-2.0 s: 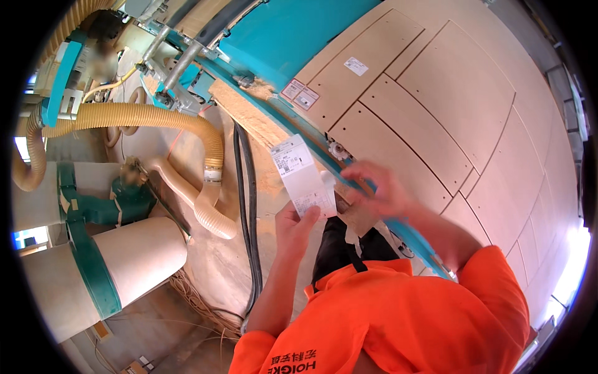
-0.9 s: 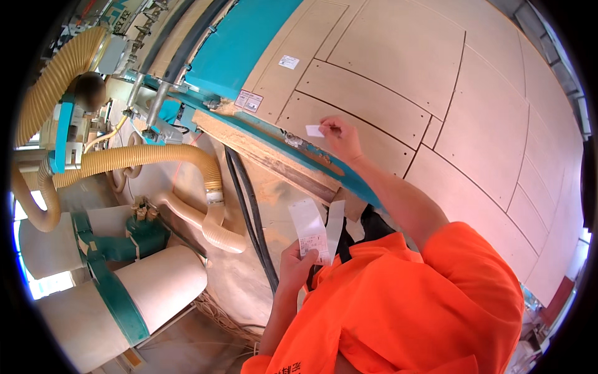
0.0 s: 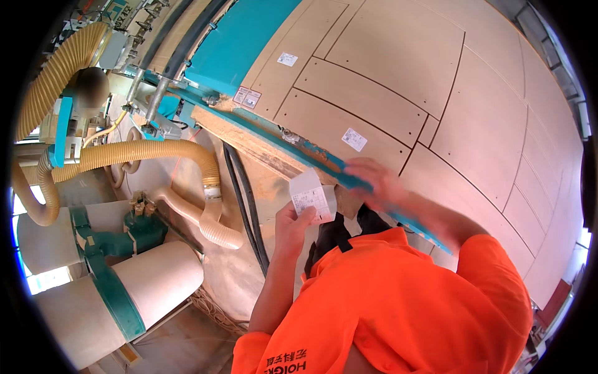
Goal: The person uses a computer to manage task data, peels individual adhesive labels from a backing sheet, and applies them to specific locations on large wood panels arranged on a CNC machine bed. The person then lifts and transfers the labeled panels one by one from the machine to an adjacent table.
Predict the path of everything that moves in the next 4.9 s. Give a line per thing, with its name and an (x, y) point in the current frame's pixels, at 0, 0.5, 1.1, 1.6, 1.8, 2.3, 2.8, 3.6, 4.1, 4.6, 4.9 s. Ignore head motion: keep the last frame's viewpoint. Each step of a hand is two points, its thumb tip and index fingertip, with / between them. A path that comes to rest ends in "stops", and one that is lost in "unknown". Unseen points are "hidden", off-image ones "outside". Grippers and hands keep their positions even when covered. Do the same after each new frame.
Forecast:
long white label backing strip: (311, 196) (326, 207) (330, 206) (313, 205) (317, 207) (327, 177) (352, 171) (371, 267) (391, 261) (435, 248) (440, 255)
white printed label: (309, 200) (328, 203) (327, 200) (375, 86) (372, 99) (379, 105) stops
white printed label: hidden hidden hidden hidden hidden (328, 185) (353, 180) (374, 268) (449, 180) (470, 205) (471, 209)
left hand: (312, 208)/(315, 198) (323, 207)/(329, 200) (324, 208)/(327, 195) (313, 222)/(315, 209) (308, 218)/(309, 205) (327, 194)/(327, 180) (362, 201)/(363, 195) (363, 270)/(367, 262) (388, 274)/(391, 263) (434, 263)/(433, 250) (442, 265)/(442, 253)
right hand: (356, 197)/(350, 172) (335, 210)/(327, 196) (333, 183)/(329, 182) (378, 92)/(378, 88) (383, 107)/(382, 100) (391, 150)/(388, 129) (382, 194)/(381, 177) (383, 260)/(381, 255) (453, 182)/(452, 179) (456, 227)/(463, 207) (466, 241)/(471, 221)

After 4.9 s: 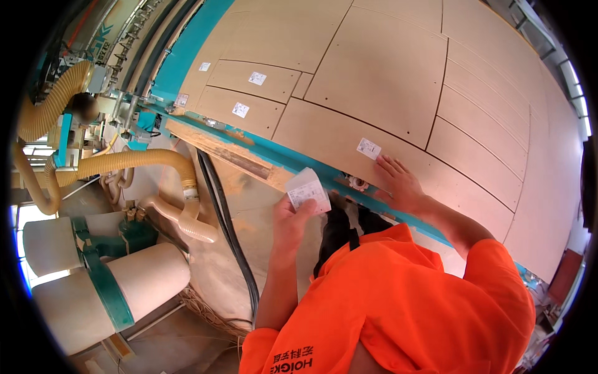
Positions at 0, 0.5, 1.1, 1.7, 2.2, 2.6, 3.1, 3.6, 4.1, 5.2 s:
long white label backing strip: (307, 191) (316, 181) (347, 165) (419, 174) (424, 202) (431, 198) (445, 192) (454, 197) (458, 198) (447, 174)
white printed label: (305, 194) (313, 179) (348, 159) (427, 169) (447, 140) (480, 160) (479, 165) stops
white printed label: hidden hidden hidden hidden hidden hidden (457, 184) (472, 188) (471, 178) (483, 128)
left hand: (312, 201)/(313, 189) (324, 194)/(325, 187) (356, 175)/(359, 172) (419, 194)/(423, 180) (426, 217)/(425, 209) (431, 206)/(429, 197) (446, 189)/(444, 185) (452, 197)/(452, 191) (455, 194)/(455, 186) (445, 170)/(446, 167)
right hand: (379, 188)/(378, 163) (340, 182)/(338, 171) (368, 167)/(366, 157) (444, 176)/(450, 173) (456, 142)/(456, 138) (482, 170)/(483, 165) (472, 200)/(476, 180) (465, 199)/(467, 186) (466, 179)/(462, 175) (472, 156)/(478, 134)

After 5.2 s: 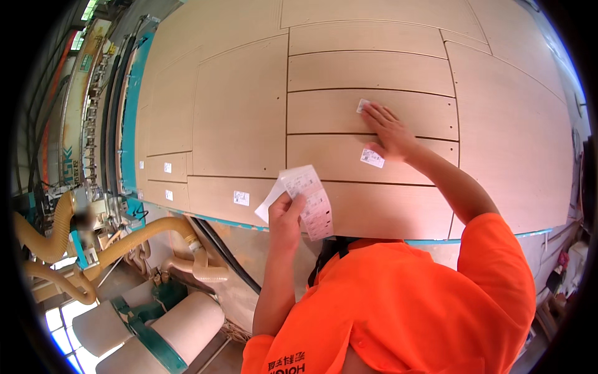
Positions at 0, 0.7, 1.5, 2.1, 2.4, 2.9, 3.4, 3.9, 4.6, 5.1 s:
long white label backing strip: (307, 199) (323, 208) (305, 181) (308, 165) (322, 163) (313, 154) (301, 166) (306, 151) (285, 177) (281, 196)
white printed label: hidden (317, 184) (376, 45) (365, 68) stops
white printed label: hidden hidden hidden (300, 134) (307, 121) (311, 70) (370, 21) (370, 31) stops
white printed label: hidden hidden hidden hidden hidden hidden hidden hidden (268, 174) (262, 204)
left hand: (300, 198)/(305, 191) (324, 198)/(327, 185) (302, 180)/(306, 177) (298, 147)/(307, 146) (308, 140)/(318, 142) (318, 152)/(319, 144) (300, 161)/(302, 154) (303, 144)/(307, 136) (295, 191)/(298, 181) (299, 209)/(302, 195)
right hand: (370, 144)/(369, 113) (331, 180)/(325, 175) (383, 53)/(383, 50) (374, 111)/(368, 88) (327, 144)/(317, 127) (319, 71)/(316, 71) (380, 30)/(381, 28) (384, 65)/(380, 45) (307, 175)/(306, 171) (310, 200)/(289, 187)

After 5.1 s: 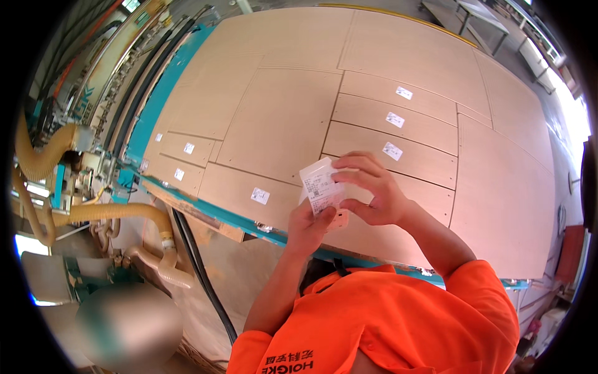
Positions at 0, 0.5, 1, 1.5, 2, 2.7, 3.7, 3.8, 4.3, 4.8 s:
long white label backing strip: (322, 189) (362, 189) (347, 170) (338, 168) (327, 163) (389, 218) (446, 194) (445, 194) (446, 196) (398, 240)
white printed label: (320, 181) (372, 157) (401, 58) (418, 69) (422, 66) stops
white printed label: hidden hidden hidden hidden (342, 133) (445, 216) (512, 108) (517, 112) (512, 120) (518, 128)
left hand: (330, 208)/(335, 197) (361, 183)/(362, 178) (351, 179)/(349, 177) (344, 181)/(343, 178) (332, 168)/(332, 164) (393, 215)/(394, 207) (452, 210)/(447, 204) (450, 210)/(446, 205) (451, 211)/(446, 206) (398, 252)/(386, 238)
right hand: (349, 195)/(342, 176) (374, 160)/(373, 156) (409, 60)/(408, 60) (414, 81)/(418, 69) (376, 147)/(371, 124) (410, 213)/(407, 204) (502, 110)/(500, 109) (510, 114)/(510, 113) (499, 132)/(503, 125) (438, 201)/(430, 188)

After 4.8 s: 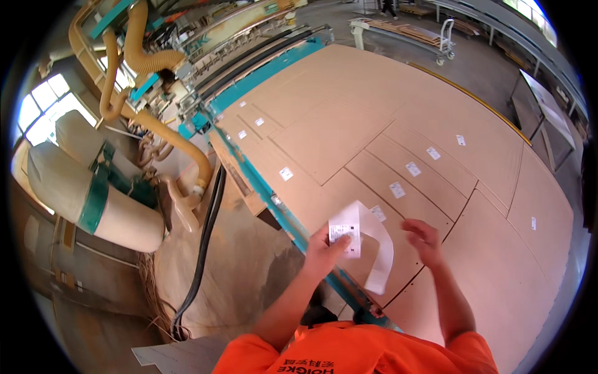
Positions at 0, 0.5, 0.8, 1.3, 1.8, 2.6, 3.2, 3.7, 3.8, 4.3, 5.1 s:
long white label backing strip: (353, 229) (213, 211) (191, 196) (202, 157) (224, 149) (229, 138) (235, 130) (231, 145) (233, 148) (242, 154) (232, 136)
white printed label: (342, 231) (196, 209) (177, 187) (195, 142) (238, 113) (293, 101) stops
white printed label: hidden hidden hidden hidden hidden hidden (233, 122) (229, 129) (232, 133) (313, 123) (322, 132)
white printed label: hidden hidden hidden hidden hidden hidden hidden hidden hidden (243, 146) (231, 134)
left hand: (348, 237)/(346, 223) (217, 215)/(214, 200) (195, 200)/(197, 196) (205, 158)/(208, 158) (222, 152)/(225, 151) (227, 136)/(228, 136) (235, 137)/(239, 135) (235, 145)/(238, 146) (235, 147)/(239, 149) (243, 153)/(246, 155) (233, 134)/(237, 135)
right hand: (412, 237)/(410, 224) (223, 210)/(220, 197) (197, 191)/(194, 178) (207, 154)/(202, 149) (248, 120)/(248, 121) (294, 116)/(297, 106) (240, 132)/(242, 128) (237, 137)/(239, 135) (241, 139)/(242, 138) (322, 134)/(321, 133) (319, 159)/(326, 149)

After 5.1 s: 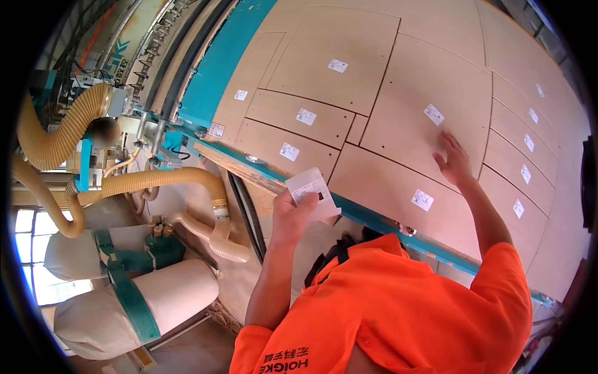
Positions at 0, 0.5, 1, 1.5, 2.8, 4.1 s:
long white label backing strip: (312, 194) (372, 265) (449, 324) (488, 314) hidden hidden
white printed label: (307, 193) (370, 263) (454, 312) (544, 245) (558, 294) hidden
left hand: (317, 194)/(316, 185) (376, 280)/(378, 266) (450, 318)/(455, 310) (489, 317)/(488, 311) (525, 339)/(525, 336) unknown
right hand: (437, 156)/(439, 137) (392, 287)/(395, 276) (464, 322)/(466, 317) (546, 253)/(547, 251) unknown

